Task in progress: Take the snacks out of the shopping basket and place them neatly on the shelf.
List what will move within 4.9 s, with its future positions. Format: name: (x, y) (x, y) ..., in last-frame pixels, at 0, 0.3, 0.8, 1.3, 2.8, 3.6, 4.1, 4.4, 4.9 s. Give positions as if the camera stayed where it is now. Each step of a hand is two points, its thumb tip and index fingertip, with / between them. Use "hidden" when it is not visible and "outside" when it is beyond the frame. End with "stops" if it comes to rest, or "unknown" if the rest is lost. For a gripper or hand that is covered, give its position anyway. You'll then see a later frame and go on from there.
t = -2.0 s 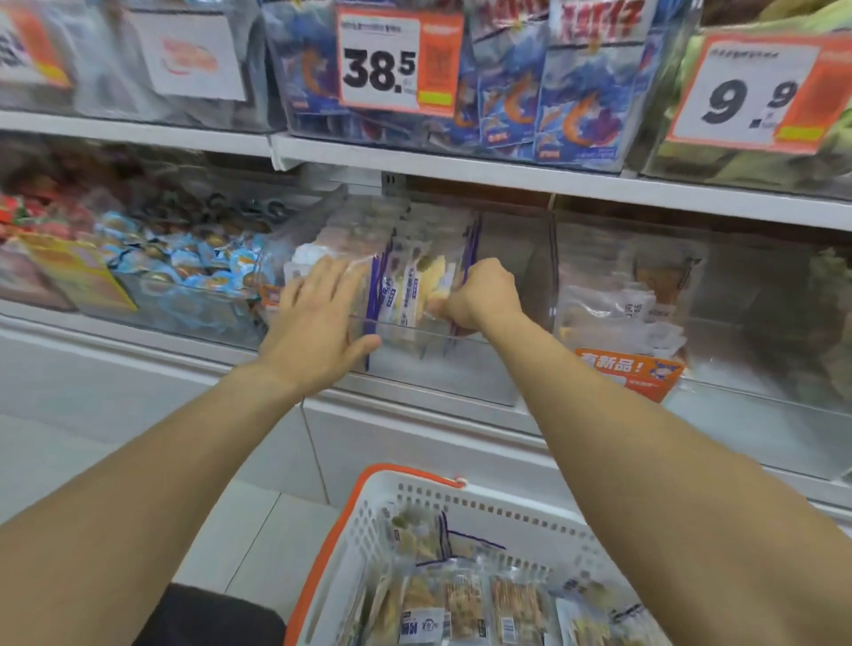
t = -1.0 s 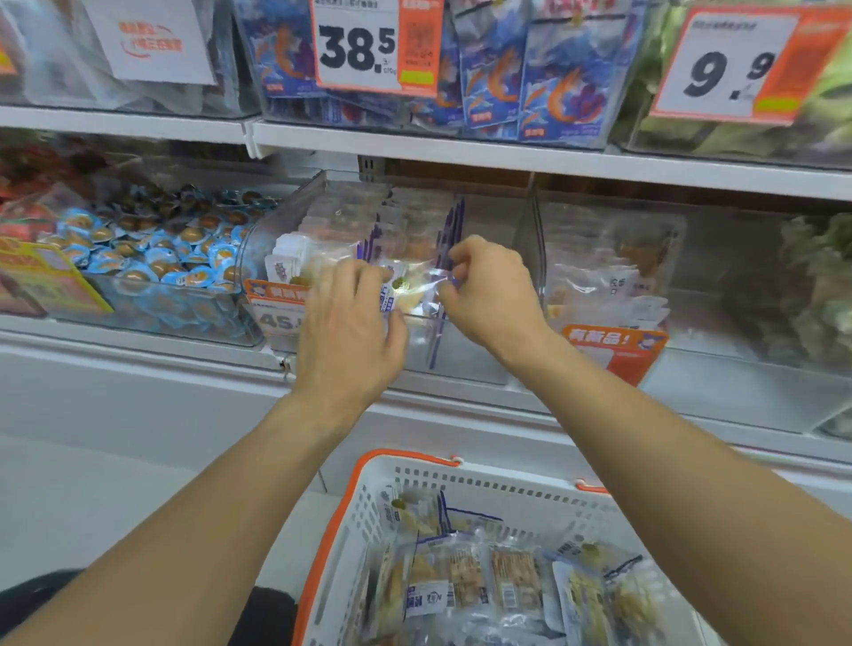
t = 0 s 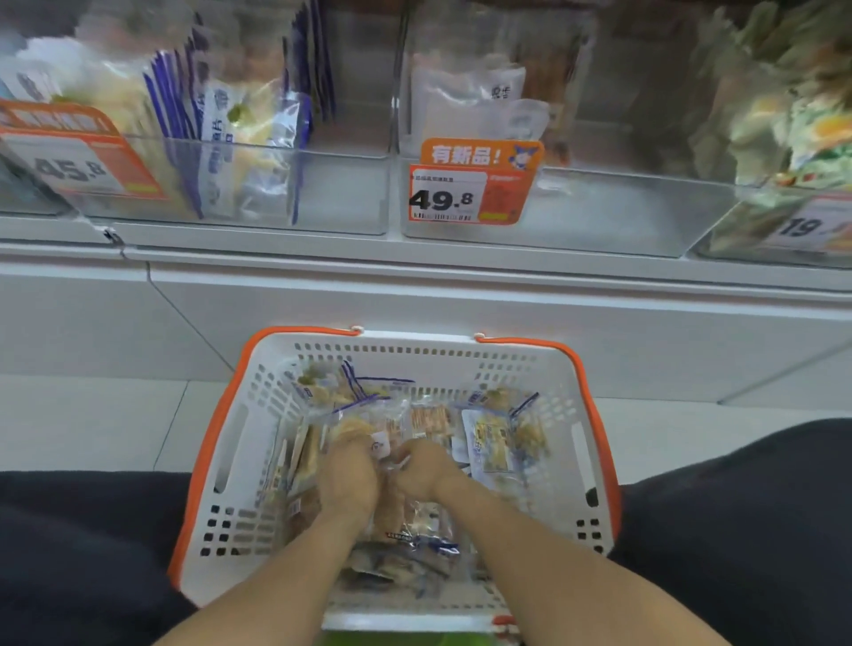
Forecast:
purple-edged fish snack packet: (362, 437) (392, 435) (384, 452) (376, 399) (274, 156) (255, 136) stops
purple-edged fish snack packet: hidden hidden hidden hidden (255, 453) (255, 453) (305, 446) (323, 444) (389, 436)
left hand: (364, 456)/(374, 449) (394, 474)/(406, 450) (382, 460)/(386, 461) (353, 389)/(364, 380) (199, 162)/(111, 52) (173, 164)/(99, 56) (324, 430)/(318, 419) (336, 457)/(317, 434) (390, 453)/(390, 446)
right hand: (389, 467)/(396, 464) (397, 453)/(422, 429) (408, 470)/(419, 475) (386, 406)/(394, 364) (264, 163)/(315, 134) (272, 118)/(301, 57) (349, 404)/(344, 401) (370, 481)/(367, 464) (395, 451)/(399, 442)

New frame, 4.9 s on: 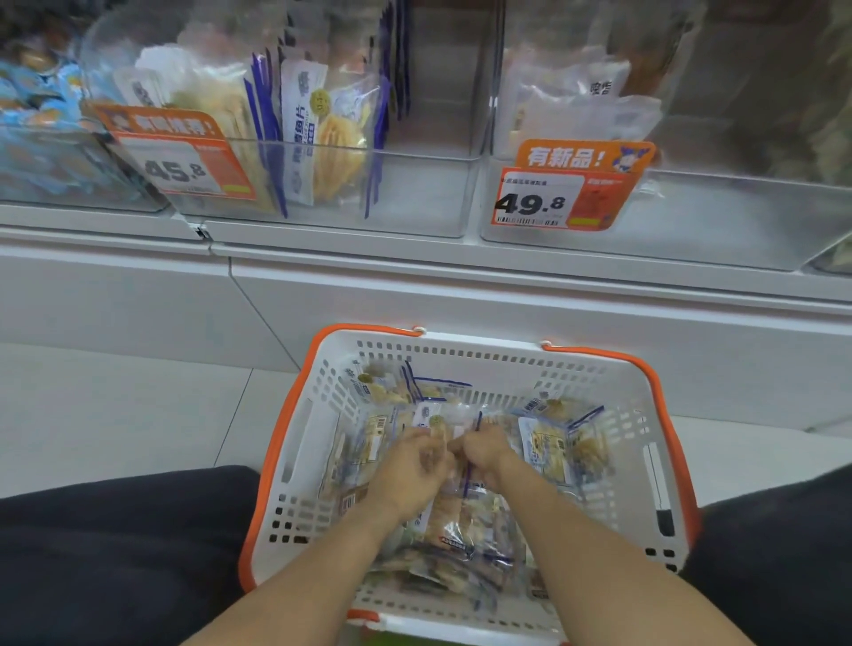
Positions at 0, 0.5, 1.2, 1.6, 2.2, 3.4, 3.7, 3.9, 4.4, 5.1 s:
purple-edged fish snack packet: (446, 440) (422, 396) (318, 52) (331, 143) stops
clear packet of orange snack strips: (436, 441) (436, 441) (436, 441) (436, 441) (436, 441) (461, 444) (458, 445) (454, 410) (554, 350) (810, 66)
left hand: (448, 457)/(447, 450) (393, 391)/(401, 395) (283, 175)/(212, 87) (282, 196)/(226, 90) (420, 385)/(419, 376) (453, 463)/(448, 468) (468, 396)/(474, 413) (448, 373)/(463, 394) (546, 332)/(540, 325) (640, 205)/(647, 109)
right hand: (450, 454)/(454, 446) (432, 405)/(422, 393) (350, 71)/(358, 43) (366, 145)/(390, 126) (473, 338)/(475, 340) (465, 464)/(480, 442) (461, 415)/(448, 421) (484, 392)/(491, 375) (588, 367)/(578, 353) (817, 68)/(849, 61)

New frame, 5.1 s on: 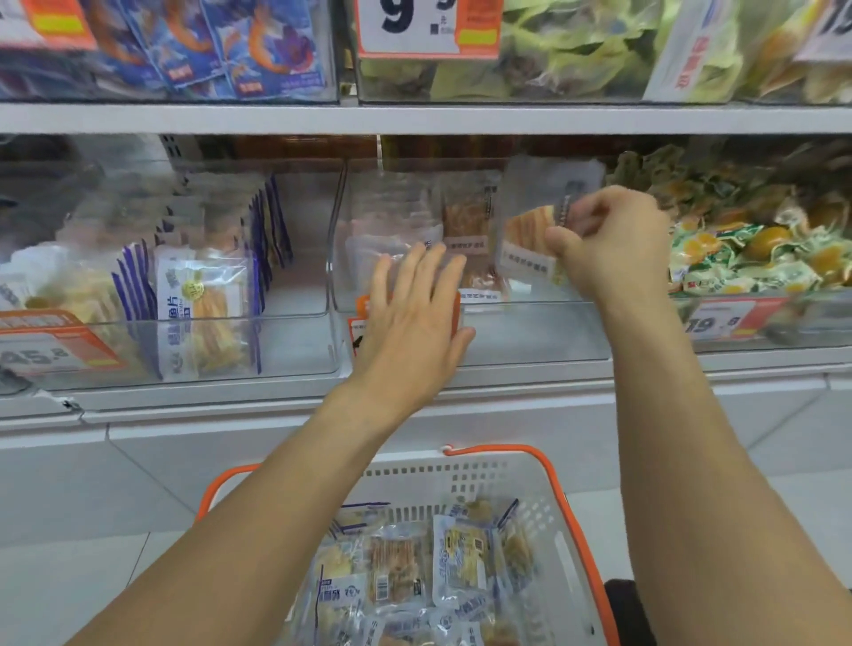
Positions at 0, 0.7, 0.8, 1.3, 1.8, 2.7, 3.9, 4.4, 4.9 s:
clear packet of orange snack strips: (543, 229) (479, 272) (482, 271) (486, 224) (470, 218) stops
clear packet of orange snack strips: (397, 567) (397, 567) (397, 567) (397, 567) (397, 567) (397, 567) (384, 580) (333, 511) (375, 483)
left hand: (466, 329)/(451, 261) (463, 325)/(454, 272) (461, 325)/(454, 272) (462, 325)/(455, 275) (462, 327)/(454, 277) (335, 479)/(359, 473) (365, 605)/(359, 624) (323, 515)/(334, 504) (350, 479)/(354, 480)
right hand: (549, 229)/(565, 225) (472, 252)/(487, 273) (480, 265)/(491, 270) (493, 236)/(501, 220) (452, 247)/(490, 213) (438, 487)/(473, 493) (374, 602)/(379, 596) (381, 510)/(360, 504) (387, 500)/(384, 472)

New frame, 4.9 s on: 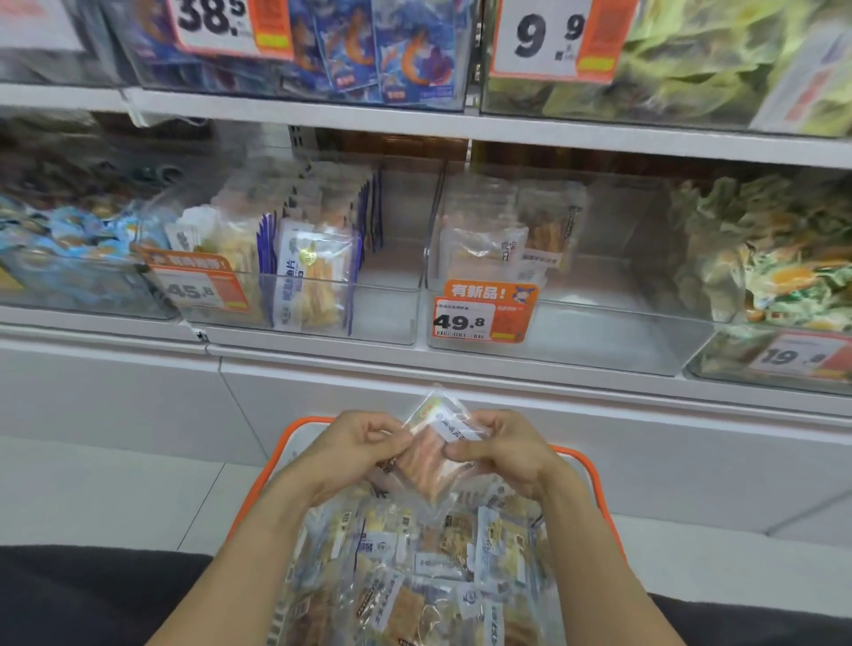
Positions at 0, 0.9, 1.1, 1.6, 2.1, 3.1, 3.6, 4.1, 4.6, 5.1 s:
clear packet of orange snack strips: (434, 446) (584, 288) (623, 219) (564, 232) (555, 230) stops
clear packet of orange snack strips: (402, 610) hidden hidden hidden hidden hidden (402, 606) (414, 540) (411, 456) (440, 433)
left hand: (414, 437)/(416, 440) (510, 367)/(509, 339) (457, 298)/(436, 238) (458, 317)/(418, 270) (453, 313)/(412, 271) (419, 473)/(418, 450) (371, 601)/(373, 557) (395, 527)/(369, 513) (380, 457)/(381, 453) (405, 406)/(422, 404)
right hand: (443, 462)/(441, 440) (580, 330)/(615, 308) (628, 246)/(659, 224) (563, 237)/(575, 240) (517, 254)/(567, 241) (473, 435)/(458, 425) (407, 616)/(420, 578) (421, 547)/(427, 531) (426, 474)/(431, 459) (456, 428)/(454, 422)

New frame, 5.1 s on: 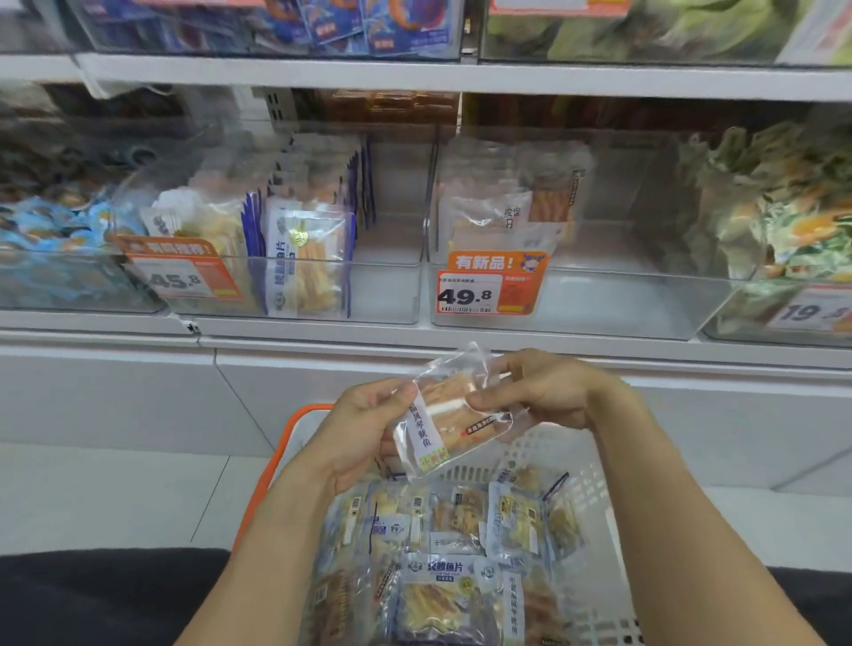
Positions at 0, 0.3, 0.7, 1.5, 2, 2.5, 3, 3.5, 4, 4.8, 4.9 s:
clear packet of orange snack strips: (453, 413) (522, 286) (596, 204) (558, 207) stops
purple-edged fish snack packet: (345, 522) (345, 522) (345, 522) (345, 522) (345, 522) (345, 522) (372, 505) (376, 480) (349, 423) (302, 251) (301, 251)
left hand: (414, 386)/(431, 384) (464, 272)/(471, 273) (495, 287)/(425, 213) (491, 283)/(421, 215) (411, 346)/(425, 345) (380, 553)/(352, 522) (372, 550)/(375, 537) (357, 483)/(362, 479) (337, 434)/(343, 407) (249, 272)/(225, 198) (251, 268)/(227, 198)
right hand: (469, 406)/(466, 400) (548, 324)/(543, 273) (604, 203)/(612, 189) (544, 219)/(579, 208) (526, 248)/(523, 244) (386, 534)/(381, 518) (377, 536)/(401, 511) (415, 475)/(393, 468) (370, 420)/(377, 382) (352, 234)/(370, 235) (349, 247)/(365, 245)

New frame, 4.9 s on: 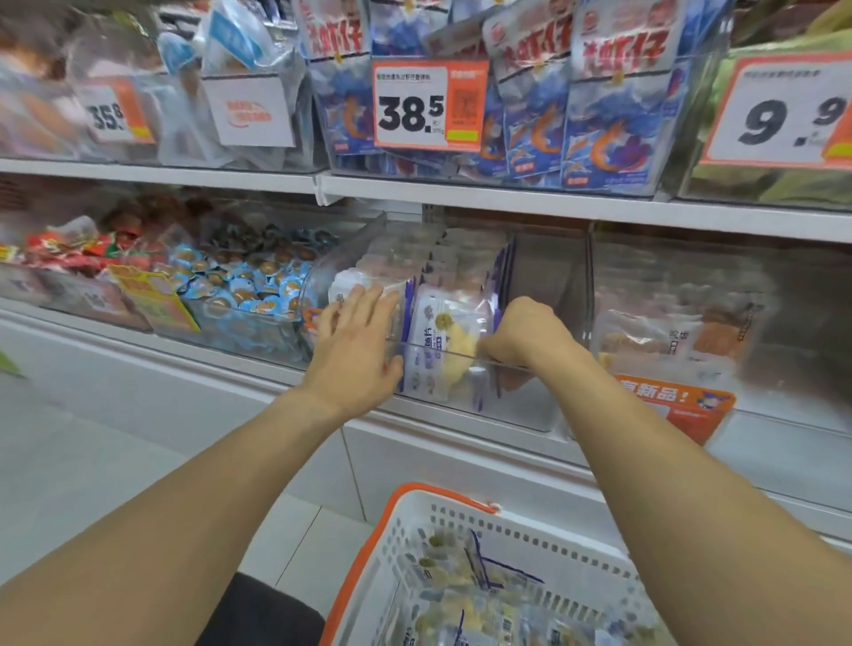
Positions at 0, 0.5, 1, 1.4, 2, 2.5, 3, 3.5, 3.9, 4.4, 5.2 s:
purple-edged fish snack packet: hidden (427, 631) (427, 631) (427, 639) (480, 614) (475, 543) (477, 289) (443, 345) (435, 334) stops
left hand: (398, 355)/(392, 291) (386, 330)/(385, 309) outside/(397, 641) outside/(396, 590) (441, 602)/(421, 587) (433, 517)/(430, 534) (413, 329)/(396, 280) (419, 357)/(406, 284) (415, 360)/(396, 287) (404, 359)/(400, 356) outside
right hand: (489, 346)/(506, 348) (479, 321)/(487, 327) outside outside (488, 621)/(485, 622) (478, 565)/(475, 535) (487, 319)/(492, 320) (443, 353)/(482, 351) (440, 356)/(473, 342) (473, 301)/(486, 291) outside

